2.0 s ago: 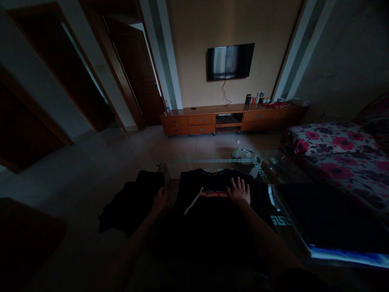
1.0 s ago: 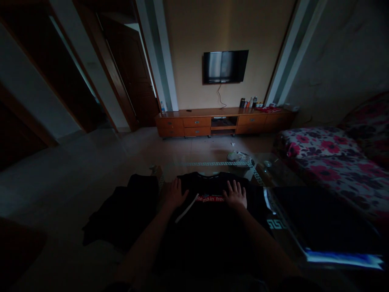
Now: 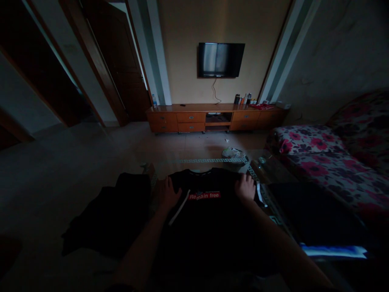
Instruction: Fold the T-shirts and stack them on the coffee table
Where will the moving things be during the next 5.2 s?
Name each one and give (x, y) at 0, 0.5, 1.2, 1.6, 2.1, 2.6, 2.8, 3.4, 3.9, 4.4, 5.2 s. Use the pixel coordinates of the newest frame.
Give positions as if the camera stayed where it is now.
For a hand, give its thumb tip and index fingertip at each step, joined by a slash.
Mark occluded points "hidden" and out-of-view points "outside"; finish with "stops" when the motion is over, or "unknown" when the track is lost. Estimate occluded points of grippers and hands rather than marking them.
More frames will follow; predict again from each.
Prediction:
left hand: (179, 188)/(170, 178) (179, 188)/(171, 178) (179, 188)/(171, 178) (179, 188)/(171, 178) (179, 188)/(171, 178) (178, 188)/(171, 178) (178, 188)/(171, 178) (178, 188)/(171, 178) (179, 188)/(171, 178) (182, 190)/(181, 185) (179, 184)/(173, 174)

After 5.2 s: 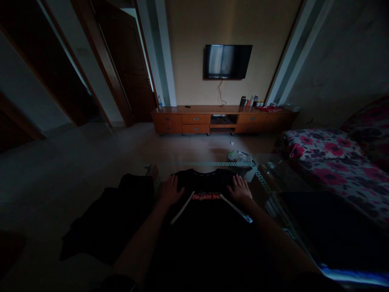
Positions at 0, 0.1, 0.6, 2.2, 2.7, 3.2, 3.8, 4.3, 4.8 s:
black T-shirt with red lettering and white trim: (208, 226) (207, 223) (207, 212) (211, 240) (214, 255) (214, 268) (220, 282) (222, 290) (216, 272)
left hand: (183, 188)/(177, 177) (184, 184)/(177, 174) (184, 173)/(179, 166) (134, 280)/(137, 282) outside outside/(132, 289) outside outside unknown
right hand: (229, 187)/(235, 177) (227, 183)/(233, 174) (225, 172)/(230, 166) (290, 275)/(283, 269) outside outside outside outside outside

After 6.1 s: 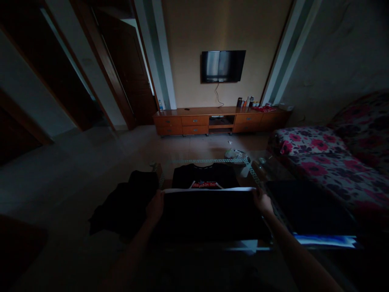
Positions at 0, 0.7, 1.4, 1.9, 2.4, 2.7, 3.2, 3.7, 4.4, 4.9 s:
left hand: (163, 193)/(162, 195) (186, 199)/(186, 194) (204, 217)/(206, 204) (185, 221)/(185, 205) (189, 240)/(193, 229) (188, 234)/(192, 230) (183, 232)/(186, 232) (186, 234)/(187, 233) (183, 238)/(185, 238) (180, 237)/(185, 234)
right hand: (253, 190)/(253, 191) (234, 196)/(234, 190) (206, 214)/(206, 202) (238, 218)/(238, 203) (242, 224)/(237, 213) (214, 241)/(211, 229) (220, 231)/(215, 230) (222, 232)/(216, 231) (222, 235)/(217, 236) (229, 235)/(220, 231)

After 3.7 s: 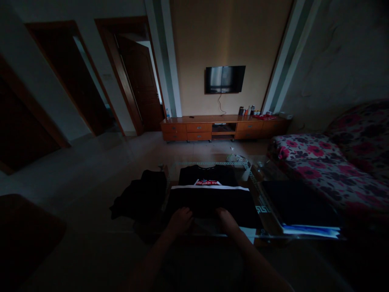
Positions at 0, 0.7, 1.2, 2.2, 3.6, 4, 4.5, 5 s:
left hand: (191, 219)/(192, 219) (188, 223)/(189, 224) (186, 222)/(190, 220) (181, 222)/(183, 223) (181, 223)/(185, 223) (182, 222)/(185, 223) (181, 229)/(186, 223) (199, 217)/(200, 205)
right hand: (221, 218)/(215, 218) (221, 221)/(216, 222) (226, 221)/(219, 218) (226, 220)/(220, 219) (230, 222)/(223, 220) (231, 224)/(224, 220) (235, 226)/(228, 222) (213, 215)/(214, 204)

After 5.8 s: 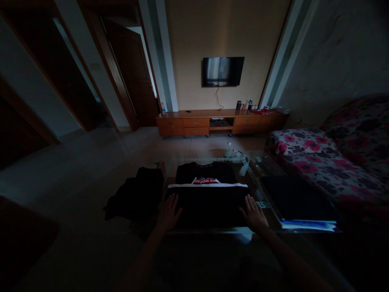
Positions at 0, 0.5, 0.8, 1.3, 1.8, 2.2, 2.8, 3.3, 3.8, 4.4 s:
black T-shirt with red lettering and white trim: (207, 197) (209, 201) (209, 201) (210, 201) (209, 201) (208, 201) (209, 202) (208, 204) (208, 204) (209, 207)
left hand: (182, 209)/(180, 196) (191, 201)/(190, 193) (202, 201)/(200, 189) (179, 198)/(175, 187) (178, 197)/(174, 187) (178, 198)/(172, 188) (178, 195)/(172, 189) (181, 172)/(179, 169) (182, 169)/(185, 167) (166, 197)/(174, 194)
right hand: (239, 210)/(242, 198) (226, 203)/(229, 193) (204, 201)/(204, 190) (242, 198)/(243, 187) (239, 197)/(245, 188) (239, 198)/(244, 188) (240, 194)/(245, 188) (232, 171)/(230, 168) (230, 168)/(228, 165) (251, 200)/(243, 199)

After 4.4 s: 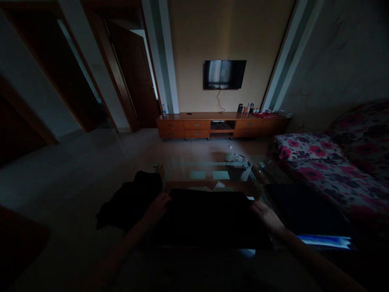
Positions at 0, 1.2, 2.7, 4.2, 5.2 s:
left hand: (164, 206)/(173, 202) (170, 231)/(180, 220) (196, 198)/(192, 191) (188, 198)/(182, 187) (205, 211)/(203, 197)
right hand: (256, 211)/(248, 209) (249, 234)/(240, 224) (219, 199)/(224, 191) (234, 198)/(238, 188) (212, 207)/(212, 196)

